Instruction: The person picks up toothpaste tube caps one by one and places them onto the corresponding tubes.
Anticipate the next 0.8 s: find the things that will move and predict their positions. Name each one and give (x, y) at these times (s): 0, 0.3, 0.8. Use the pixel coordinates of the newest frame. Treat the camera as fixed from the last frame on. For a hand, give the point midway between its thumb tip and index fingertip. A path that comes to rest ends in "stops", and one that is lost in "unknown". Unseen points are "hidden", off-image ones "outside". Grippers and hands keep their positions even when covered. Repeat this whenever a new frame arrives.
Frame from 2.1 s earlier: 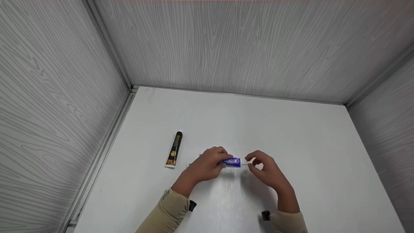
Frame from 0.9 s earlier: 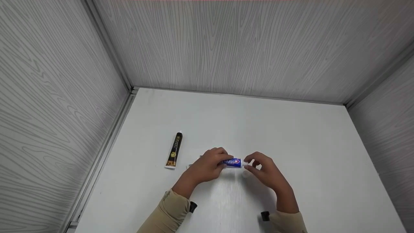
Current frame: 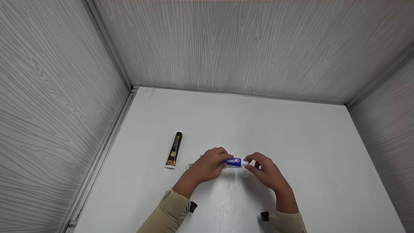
small white toothpaste cap: (245, 163) (245, 163) (241, 155)

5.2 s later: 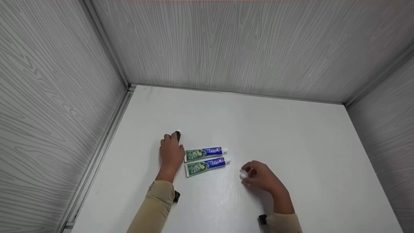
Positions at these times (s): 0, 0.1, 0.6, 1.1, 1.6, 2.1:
black and gold toothpaste tube: (177, 137) (177, 137) (177, 137) (177, 137) (181, 138) (188, 134)
left hand: (176, 136) (176, 136) (175, 136) (175, 135) (178, 136) (185, 131)

